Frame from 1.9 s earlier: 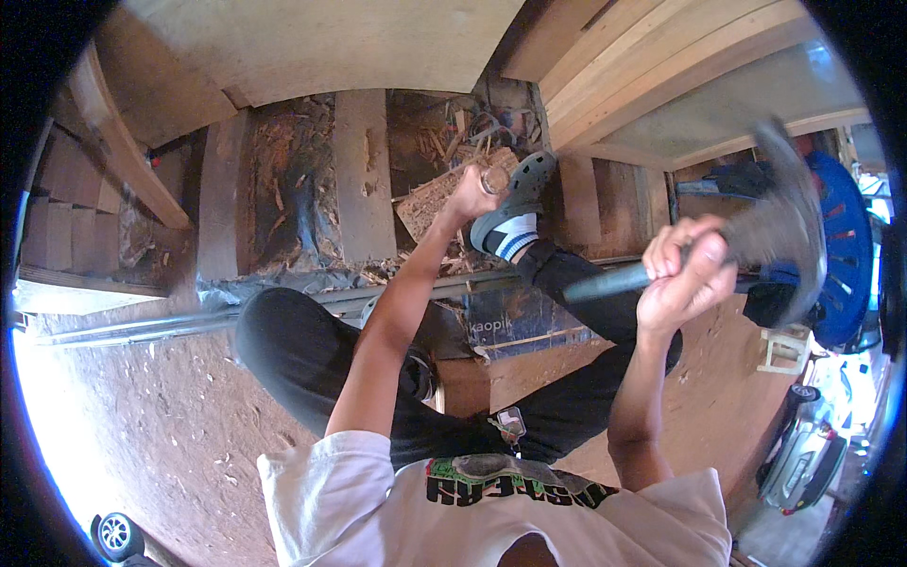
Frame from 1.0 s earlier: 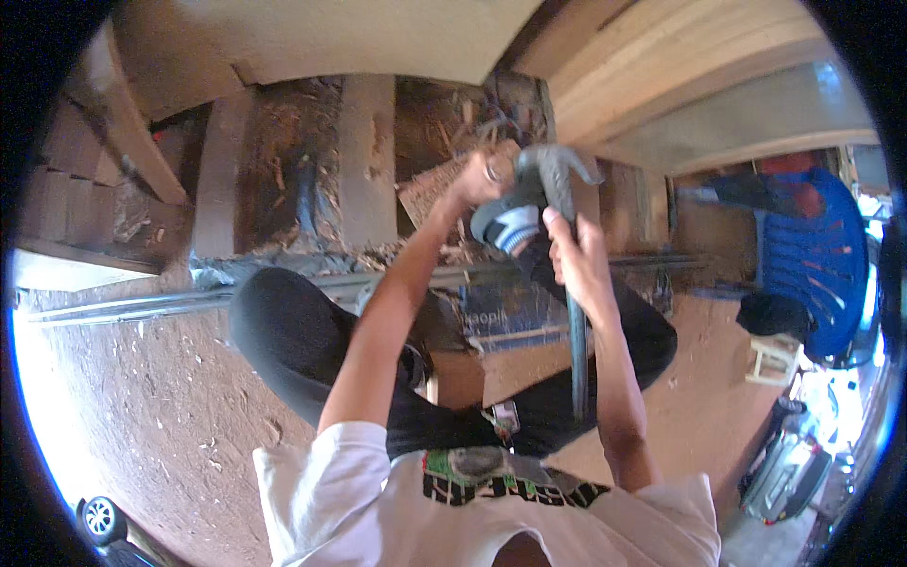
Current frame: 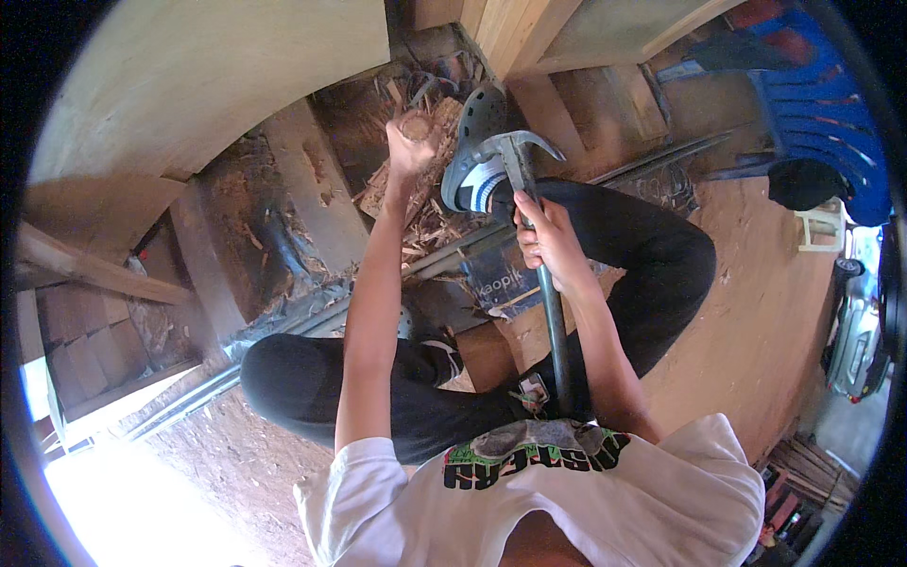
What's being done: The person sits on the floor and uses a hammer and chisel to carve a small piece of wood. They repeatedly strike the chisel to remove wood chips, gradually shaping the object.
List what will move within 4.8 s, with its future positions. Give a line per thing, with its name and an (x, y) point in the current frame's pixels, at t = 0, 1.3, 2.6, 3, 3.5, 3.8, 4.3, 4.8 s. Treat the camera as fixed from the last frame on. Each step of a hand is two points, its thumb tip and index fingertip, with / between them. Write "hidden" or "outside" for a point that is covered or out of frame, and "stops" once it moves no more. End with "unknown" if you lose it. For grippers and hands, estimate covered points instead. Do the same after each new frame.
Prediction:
claw hammer with metal handle: (540, 248) (523, 255) (551, 292) (547, 284) (656, 137) (512, 209) (497, 202) (491, 208)
chisel with wooden handle: (415, 130) (393, 99) (377, 139) (402, 139) (420, 138) (430, 136) (440, 134) (438, 132)
left hand: (439, 122)/(432, 121) (407, 90)/(401, 100) (398, 125)/(378, 130) (421, 131)/(407, 135) (443, 133)/(435, 141) (448, 125)/(444, 132) (454, 130)/(449, 134) (459, 134)/(451, 133)
right hand: (519, 194)/(524, 224) (504, 218)/(509, 244) (532, 246)/(535, 269) (520, 244)/(530, 264) (655, 158)/(612, 181) (468, 163)/(485, 176) (461, 151)/(477, 158) (463, 145)/(483, 153)

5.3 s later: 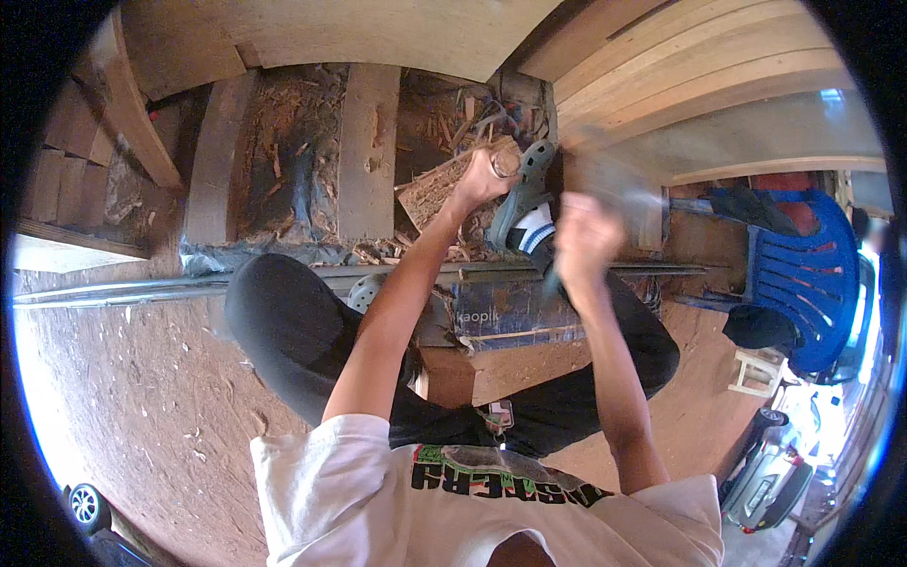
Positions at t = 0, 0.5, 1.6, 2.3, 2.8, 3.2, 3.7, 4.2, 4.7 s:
claw hammer with metal handle: (592, 213) (625, 223) (556, 295) (539, 328) (479, 313) (450, 287) (440, 273) (485, 279) (615, 240)
chisel with wooden handle: (505, 164) (501, 165) (482, 121) (475, 240) (446, 266) (413, 258) (404, 238) (469, 247) (456, 209)
rough chipped wood block: (445, 189) (445, 189) (445, 189) (445, 189) (445, 189) (459, 181) (458, 200) (462, 208) (462, 208)
left hand: (516, 175)/(511, 167) (513, 177)/(509, 170) (496, 119)/(493, 124) (530, 228)/(505, 251) (483, 258)/(474, 270) (448, 245)/(445, 256) (437, 231)/(436, 237) (496, 246)/(487, 247) (490, 192)/(470, 201)
right hand: (570, 201)/(566, 214) (590, 204)/(581, 214) (551, 266)/(543, 289) (544, 282)/(535, 279) (497, 272)/(481, 267) (525, 153)/(512, 131) (520, 208)/(518, 170) (522, 226)/(502, 215) (621, 179)/(614, 194)

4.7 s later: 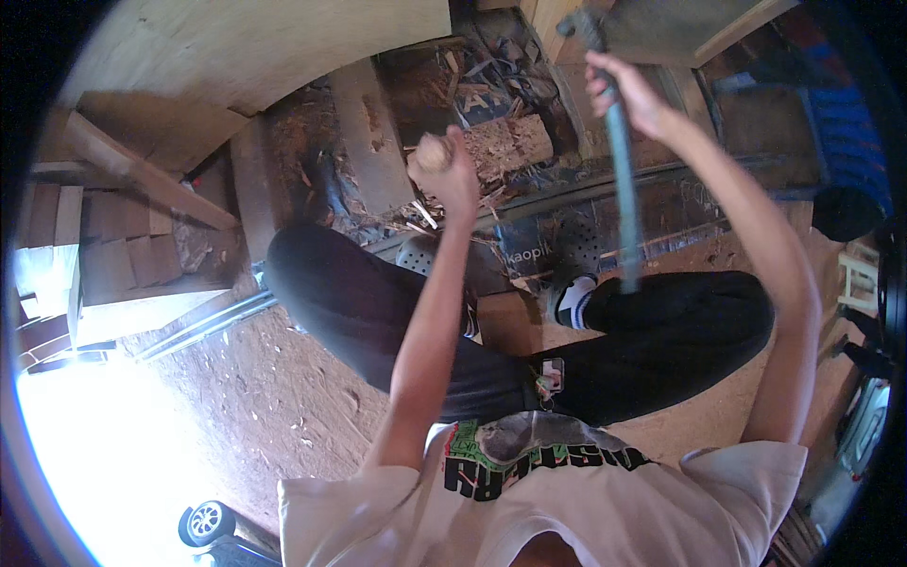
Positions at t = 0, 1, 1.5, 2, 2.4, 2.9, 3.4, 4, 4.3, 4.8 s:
claw hammer with metal handle: (616, 128) (632, 205) (624, 216) (651, 126) (617, 107) (623, 125) (618, 157) (613, 137) (606, 107) (654, 85)
chisel with wooden handle: (432, 155) (449, 131) (467, 133) (487, 131) (502, 129) stops
left hand: (457, 127)/(444, 142) (476, 121)/(447, 118) (484, 124)/(469, 125) (509, 132)/(504, 133) (520, 129)/(515, 129) (519, 132)/(510, 125) stops
right hand: (588, 59)/(593, 78) (590, 188)/(599, 183) (588, 200)/(593, 198) (606, 116)/(604, 97) (585, 96)/(589, 99) (585, 101)/(593, 98) (571, 126)/(580, 123) (564, 116)/(570, 109) (572, 105)/(578, 104) (596, 90)/(595, 84)

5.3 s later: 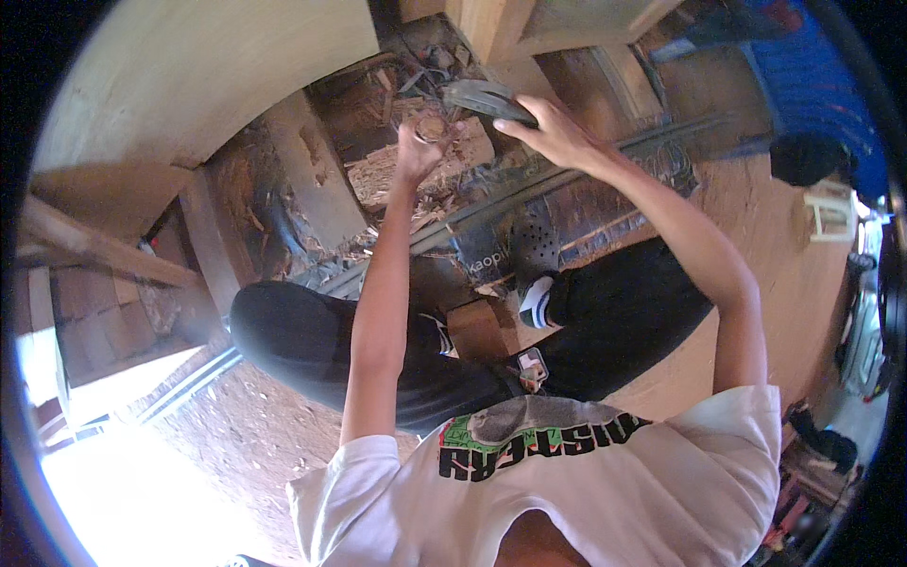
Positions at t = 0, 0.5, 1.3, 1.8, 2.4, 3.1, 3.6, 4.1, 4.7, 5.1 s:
claw hammer with metal handle: (560, 142) (605, 46) (577, 151) (568, 172) (563, 153) outside (578, 14) (578, 27) (599, 49) (545, 140)
chisel with wooden handle: (429, 129) (428, 128) (423, 109) (372, 132) (394, 145) (426, 138) (433, 137) (434, 137) (436, 139) (423, 139)
left hand: (462, 127)/(449, 123) (458, 120)/(446, 128) (437, 88)/(433, 96) (387, 119)/(391, 128) (413, 127)/(404, 140) (446, 133)/(441, 140) (451, 135)/(446, 138) (455, 135)/(444, 135) (449, 139)/(446, 131) (444, 138)/(438, 133)
right hand: (493, 123)/(504, 109) (532, 54)/(553, 39) (534, 133)/(554, 122) (526, 153)/(543, 142) (512, 147)/(518, 133) (522, 38)/(513, 46) (560, 38)/(546, 49) (547, 47)/(541, 49) (538, 69)/(527, 77) (502, 141)/(501, 136)

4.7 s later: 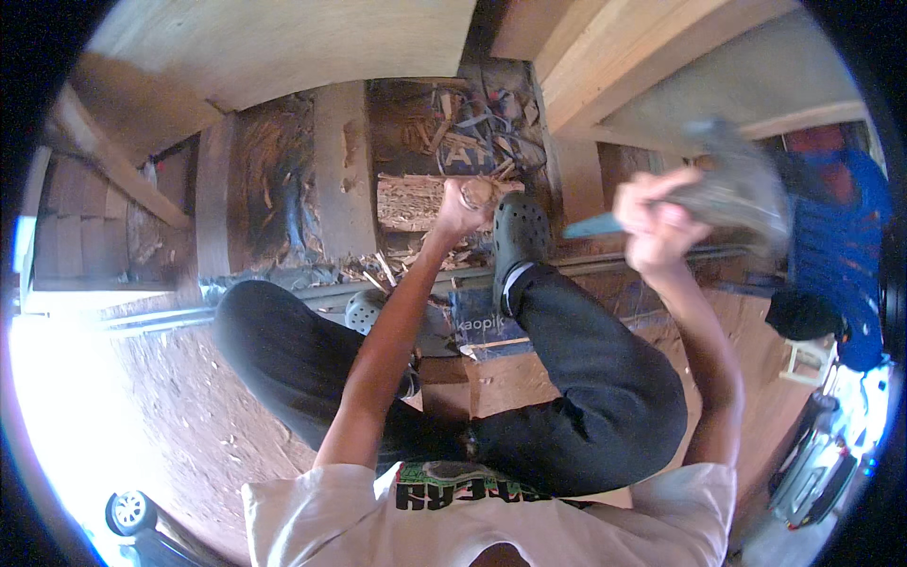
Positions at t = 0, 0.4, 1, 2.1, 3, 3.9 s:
claw hammer with metal handle: (687, 210) (587, 251) (570, 269) (589, 260) (581, 264) (621, 234)
chisel with wooden handle: (478, 193) (467, 192) (468, 163) (464, 140) (434, 143) (476, 201)
left hand: (490, 198)/(489, 188) (488, 199)/(484, 191) (488, 163)/(478, 173) (488, 126)/(486, 120) (461, 134)/(457, 148) (493, 207)/(483, 197)
right hand: (625, 203)/(609, 201) (551, 240)/(547, 226) (541, 263)/(533, 250) (574, 245)/(568, 248) (569, 252)/(564, 265) (568, 247)/(569, 221)

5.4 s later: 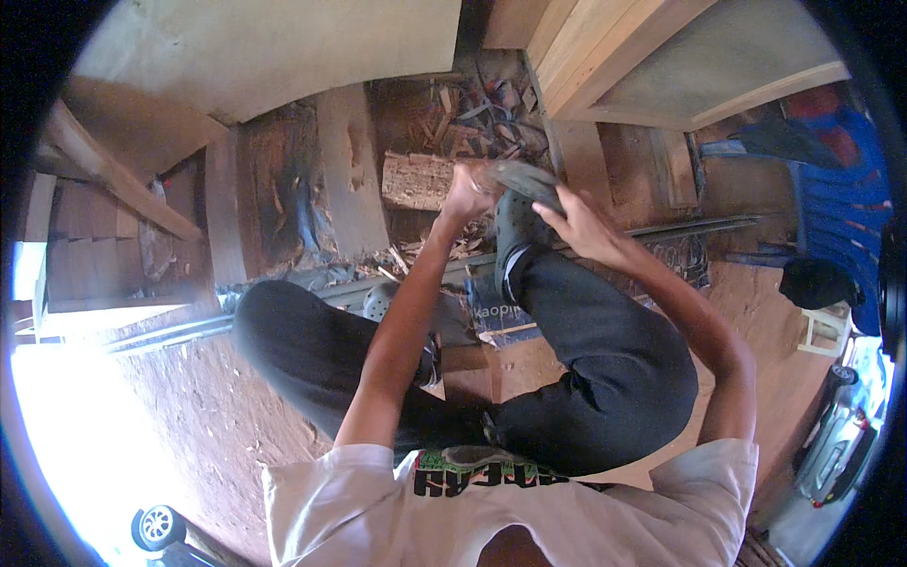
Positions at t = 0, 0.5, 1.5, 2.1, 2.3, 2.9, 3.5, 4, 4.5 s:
claw hammer with metal handle: (567, 215) (583, 205) (583, 231) (584, 228) (582, 226) (565, 233) (577, 239) (579, 239) (601, 216)
chisel with wooden handle: (483, 180) (482, 136) (411, 157) (372, 160) (345, 164) (448, 153) (460, 159) (466, 165) (483, 167)
left hand: (503, 181)/(498, 182) (502, 148)/(490, 152) (437, 152)/(415, 148) (397, 146)/(388, 151) (356, 139)/(352, 149) (477, 152)/(475, 162) (486, 163)/(467, 149) (489, 172)/(474, 162) (505, 176)/(498, 179)
right hand: (552, 195)/(552, 187) (564, 204)/(557, 201) (565, 224)/(569, 236) (570, 226)/(571, 237) (568, 229)/(567, 232) (546, 251)/(548, 235) (569, 237)/(565, 250) (568, 234)/(564, 249) (585, 216)/(588, 225)

